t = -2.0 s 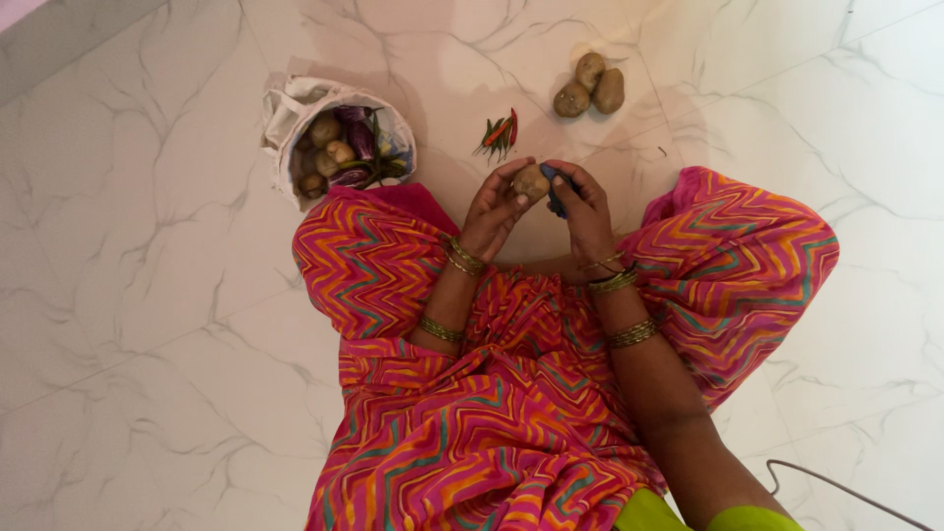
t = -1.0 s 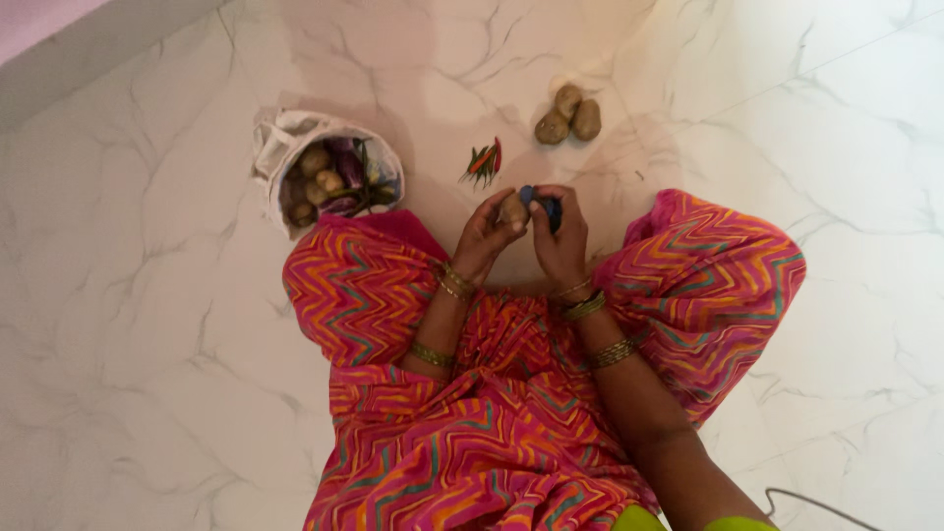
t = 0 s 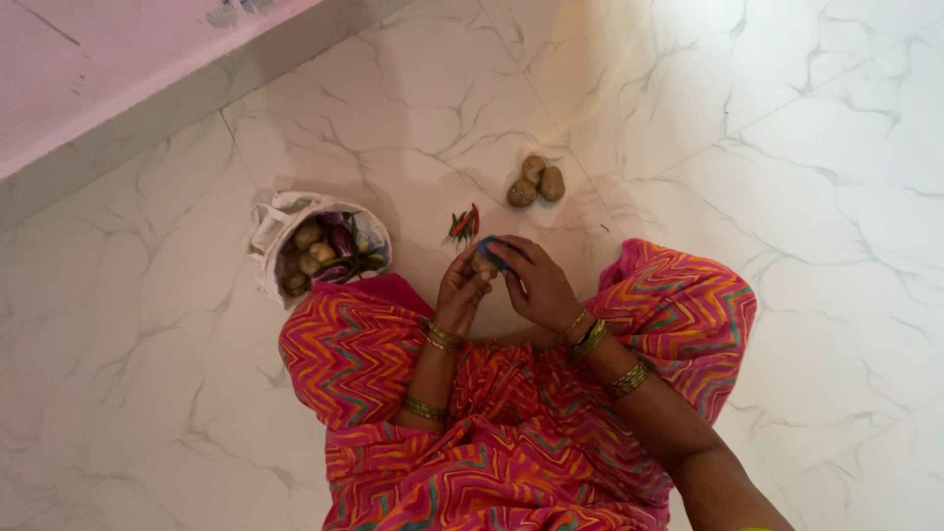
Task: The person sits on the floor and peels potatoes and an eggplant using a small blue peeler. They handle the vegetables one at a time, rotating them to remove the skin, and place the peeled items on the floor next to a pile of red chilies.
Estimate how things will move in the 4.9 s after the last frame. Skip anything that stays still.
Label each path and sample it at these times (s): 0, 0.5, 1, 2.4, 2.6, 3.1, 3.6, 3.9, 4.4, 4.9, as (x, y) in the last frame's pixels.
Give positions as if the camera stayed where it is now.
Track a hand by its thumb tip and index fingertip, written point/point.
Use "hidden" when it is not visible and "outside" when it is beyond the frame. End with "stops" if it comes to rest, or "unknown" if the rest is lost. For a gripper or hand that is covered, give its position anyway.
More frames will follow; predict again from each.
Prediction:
left hand: (485, 273)/(480, 243) (489, 277)/(483, 247) (488, 277)/(484, 248) (486, 274)/(472, 240) (494, 282)/(483, 245) (494, 278)/(482, 243) (482, 268)/(482, 248) (483, 273)/(486, 247) (470, 262)/(482, 238) (475, 262)/(484, 239)

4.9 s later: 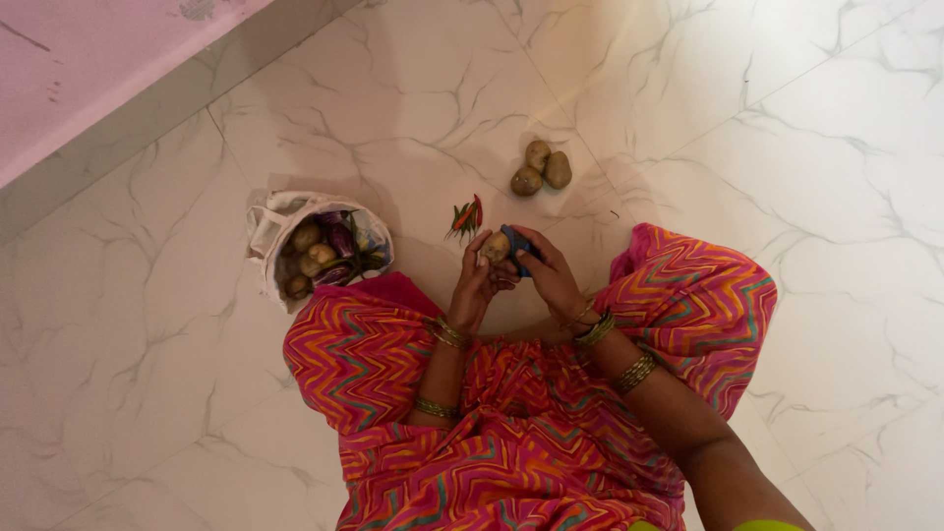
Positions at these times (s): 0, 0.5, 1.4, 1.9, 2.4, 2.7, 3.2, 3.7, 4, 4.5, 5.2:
brown potato: (496, 248) (502, 256) (493, 256) (483, 269) (495, 257) (487, 272) (484, 261) (483, 259) (477, 257) (489, 254) (478, 249)
small blue peeler: (516, 242) (503, 238) (501, 243) (486, 255) (512, 246) (485, 259) (495, 254) (502, 252) (492, 251) (502, 245) (492, 246)
left hand: (482, 255)/(490, 231) (495, 260)/(502, 241) (505, 270)/(485, 234) (506, 269)/(482, 247) (513, 269)/(487, 246) (510, 274)/(491, 249) (504, 271)/(484, 251) (502, 272)/(485, 249) (502, 268)/(484, 246) (504, 267)/(488, 241) (491, 263)/(480, 238)
right hand: (520, 252)/(509, 230) (522, 256)/(506, 233) (521, 258)/(505, 232) (502, 281)/(485, 257) (521, 249)/(510, 231) (507, 274)/(489, 249) (514, 265)/(498, 243) (513, 252)/(500, 240) (512, 262)/(494, 244) (516, 251)/(505, 232) (507, 264)/(497, 238)

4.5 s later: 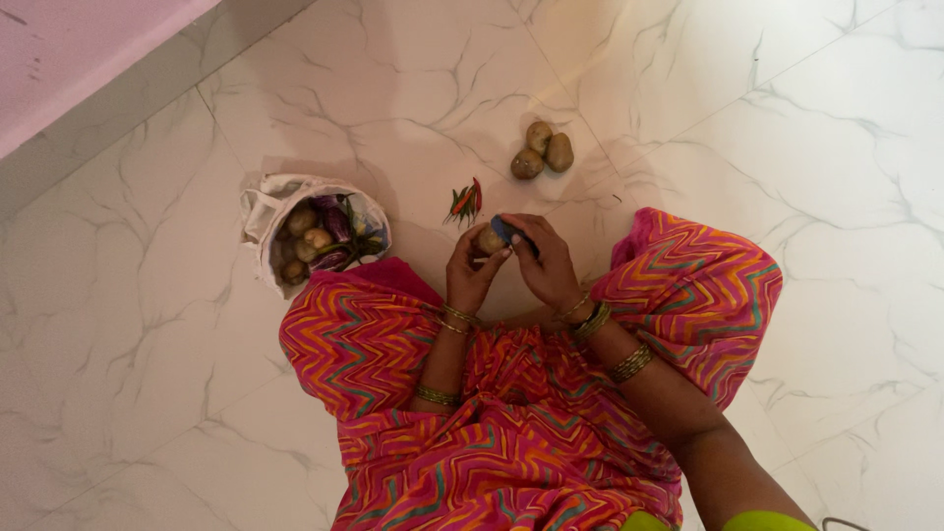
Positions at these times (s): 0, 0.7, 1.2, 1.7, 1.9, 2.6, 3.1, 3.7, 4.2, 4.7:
right hand: (518, 235)/(506, 215) (509, 248)/(498, 222) (511, 243)/(500, 219) (515, 235)/(503, 218) (509, 244)/(498, 222) (498, 255)/(492, 226) (512, 235)/(499, 218) (515, 234)/(501, 220) (511, 255)/(496, 232) (511, 247)/(498, 228)

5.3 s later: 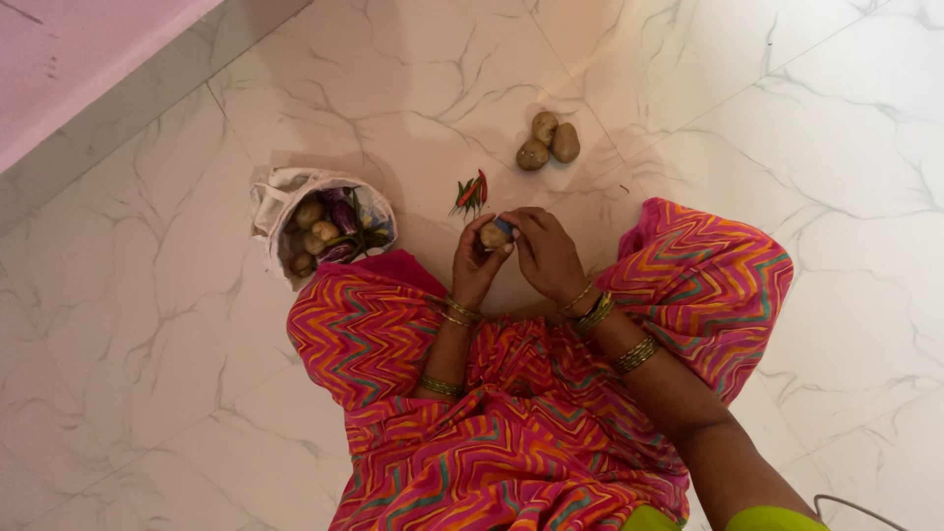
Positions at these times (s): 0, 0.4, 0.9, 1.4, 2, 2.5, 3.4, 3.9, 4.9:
left hand: (509, 245)/(495, 215) (511, 245)/(494, 215) (514, 250)/(500, 227) (511, 245)/(495, 223) (496, 239)/(483, 211) (484, 237)/(480, 219) (495, 242)/(494, 218) (518, 254)/(506, 221) (514, 248)/(496, 223)

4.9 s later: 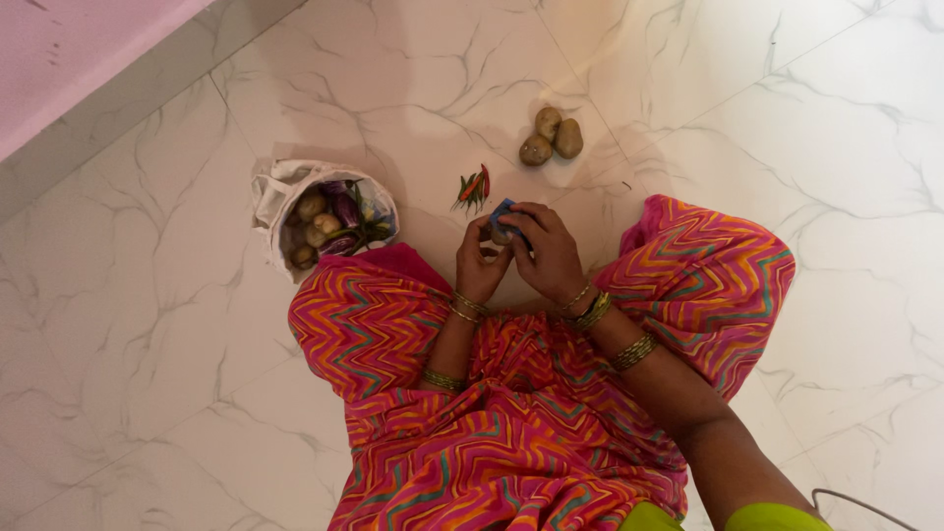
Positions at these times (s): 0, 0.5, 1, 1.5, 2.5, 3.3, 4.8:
small blue peeler: (503, 215) (514, 217) (525, 245) (509, 220) (502, 213) (515, 214) (493, 217)
left hand: (515, 242)/(497, 218) (511, 242)/(498, 213) (514, 243)/(494, 209) (514, 240)/(494, 211) (516, 237)/(499, 209) (499, 234)/(493, 218) (480, 223)/(496, 206)
right hand: (515, 235)/(506, 216) (527, 213)/(514, 206) (528, 218)/(512, 219) (520, 225)/(515, 210) (513, 223)/(508, 209) (524, 211)/(513, 205) (506, 233)/(495, 218)

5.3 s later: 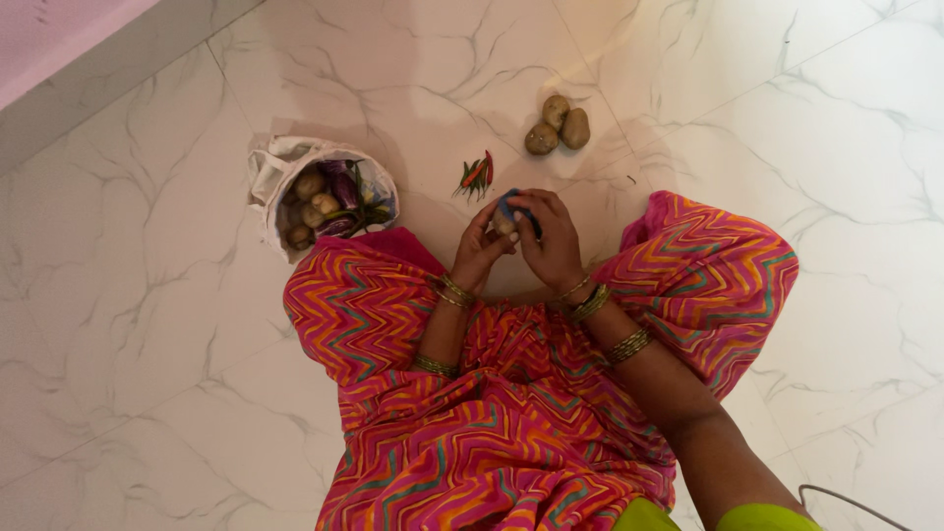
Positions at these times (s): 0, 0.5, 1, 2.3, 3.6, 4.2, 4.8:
brown potato: (503, 221) (505, 216) (512, 222) (509, 222) (483, 227) (482, 228) (500, 220)
small blue peeler: (510, 204) (523, 205) (520, 204) (523, 203) (487, 221) (486, 221) (525, 197)
left hand: (515, 236)/(504, 199) (508, 234)/(502, 196) (511, 235)/(509, 203) (491, 220)/(514, 203) (470, 210)/(494, 206) (467, 211)/(493, 207) (506, 224)/(494, 204)
right hand: (521, 215)/(515, 201) (532, 204)/(521, 194) (535, 205)/(525, 192) (532, 210)/(521, 192) (505, 242)/(491, 222) (502, 240)/(491, 221) (535, 204)/(531, 187)

